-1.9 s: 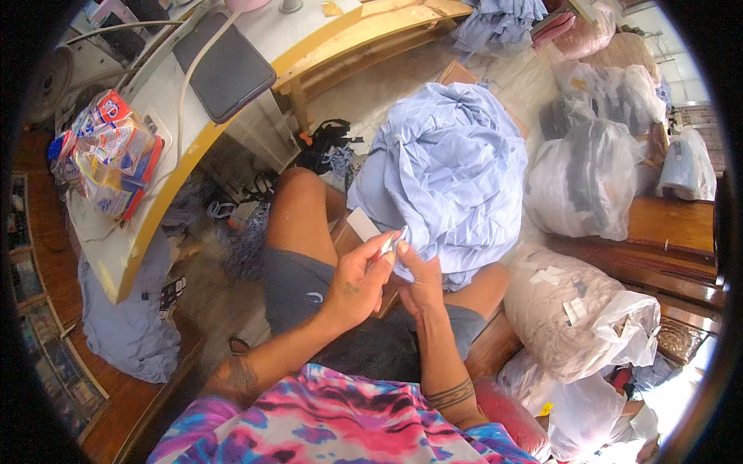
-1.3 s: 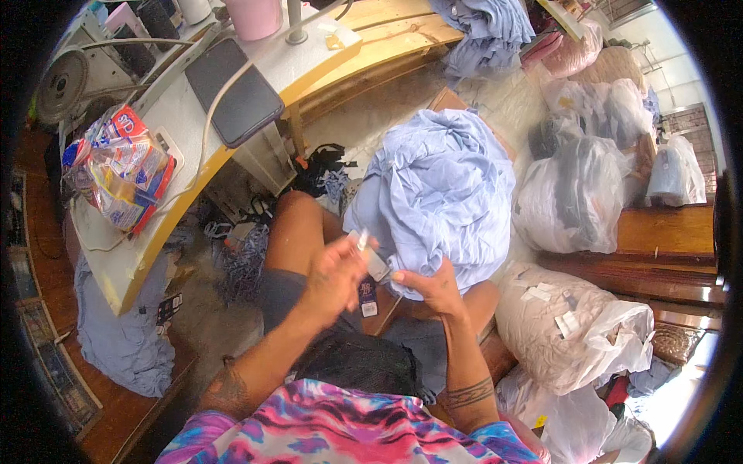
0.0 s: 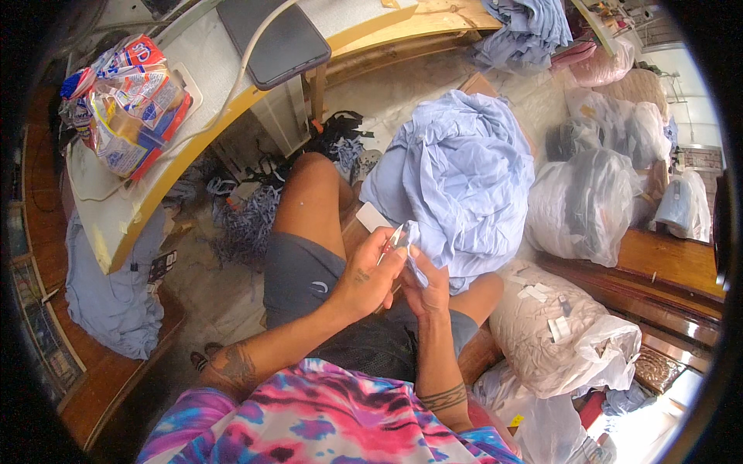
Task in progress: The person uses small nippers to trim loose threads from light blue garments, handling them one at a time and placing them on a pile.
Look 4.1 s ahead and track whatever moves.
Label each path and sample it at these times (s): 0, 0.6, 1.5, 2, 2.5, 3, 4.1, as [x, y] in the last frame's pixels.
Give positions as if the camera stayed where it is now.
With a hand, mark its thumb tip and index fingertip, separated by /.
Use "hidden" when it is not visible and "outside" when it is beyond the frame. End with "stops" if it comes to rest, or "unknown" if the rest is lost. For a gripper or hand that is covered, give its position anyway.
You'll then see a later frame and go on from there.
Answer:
small red-handled thread nippers: [389, 245] [387, 244] [390, 248] [376, 239] [385, 225] [395, 258] [383, 246]
left hand: [404, 250]/[407, 245] [401, 248]/[400, 235] [400, 258]/[410, 236] [392, 253]/[401, 237] [401, 235]/[402, 237] [402, 266]/[400, 278] [393, 253]/[390, 249]
right hand: [413, 249]/[416, 239] [409, 251]/[415, 233] [425, 244]/[415, 237] [428, 244]/[414, 249] [418, 248]/[407, 245] [421, 241]/[404, 244] [405, 238]/[405, 237]

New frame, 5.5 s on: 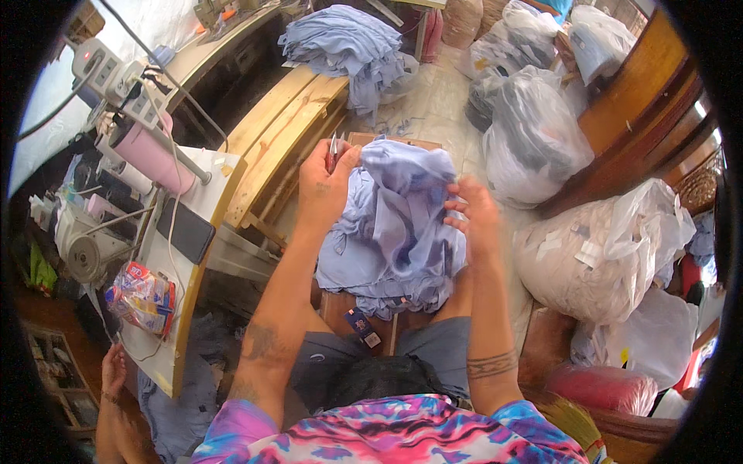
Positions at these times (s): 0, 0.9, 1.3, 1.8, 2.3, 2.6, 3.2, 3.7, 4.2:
small red-handled thread nippers: [333, 152] [378, 279] [364, 263] [371, 274] [369, 269] [372, 271] stops
light blue garment with hang tags: [406, 203] [410, 220] [402, 226] [395, 230] stops
left hand: [354, 165]/[349, 169] [391, 279]/[383, 271] [390, 267]/[385, 267] [395, 276]/[396, 270] [393, 273]/[394, 266] [392, 275]/[393, 268] stops
right hand: [458, 192]/[454, 198] [439, 191]/[439, 193] [407, 270]/[411, 252] [411, 277]/[409, 270] [407, 273]/[404, 265] stops

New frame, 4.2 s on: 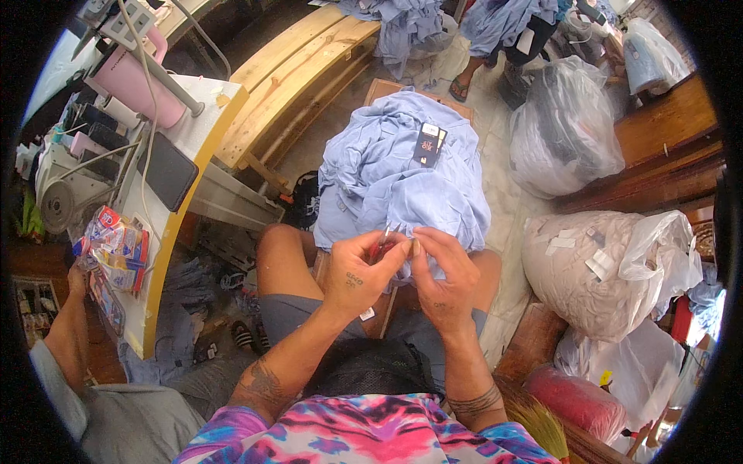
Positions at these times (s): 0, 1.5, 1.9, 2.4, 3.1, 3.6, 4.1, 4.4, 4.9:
small red-handled thread nippers: [382, 246] [388, 255] [381, 251] [381, 243] [383, 253] [392, 261] [362, 249] [367, 255] [343, 234]
light blue garment with hang tags: [416, 191] [420, 202] [420, 199] [417, 197] [418, 197] [420, 198] [404, 198] stops
left hand: [405, 246]/[405, 245] [402, 258]/[406, 260] [397, 255]/[403, 256] [397, 250]/[402, 255] [410, 255]/[411, 258] [409, 265]/[412, 269] [378, 256]/[379, 266] [379, 254]/[379, 265] [348, 236]/[347, 251]
right hand: [421, 247]/[422, 236] [428, 253]/[416, 251] [416, 257]/[413, 251] [422, 250]/[409, 246] [425, 266]/[434, 268] [418, 265]/[417, 277] [417, 255]/[415, 274] [420, 256]/[425, 271] [469, 220]/[458, 240]

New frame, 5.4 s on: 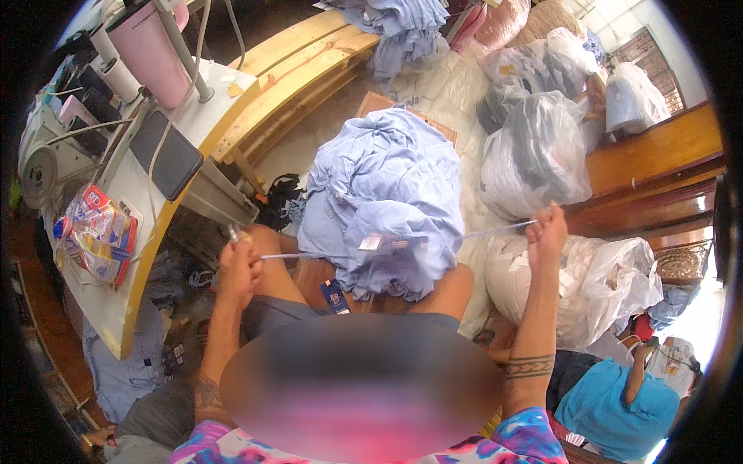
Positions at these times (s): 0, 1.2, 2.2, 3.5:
small red-handled thread nippers: [234, 235] [320, 247] [237, 277] [241, 229]
light blue garment with hang tags: [395, 238] [379, 234] [402, 255] [411, 260]
thin light blue fabric strip: [389, 244] hidden [364, 243] [278, 232]
left hand: [244, 237]/[243, 250] [327, 255]/[325, 247] [242, 267]/[247, 289] [263, 234]/[264, 230]
right hand: [553, 204]/[551, 217] [397, 236]/[400, 232] [468, 161]/[481, 176] [353, 243]/[348, 188]

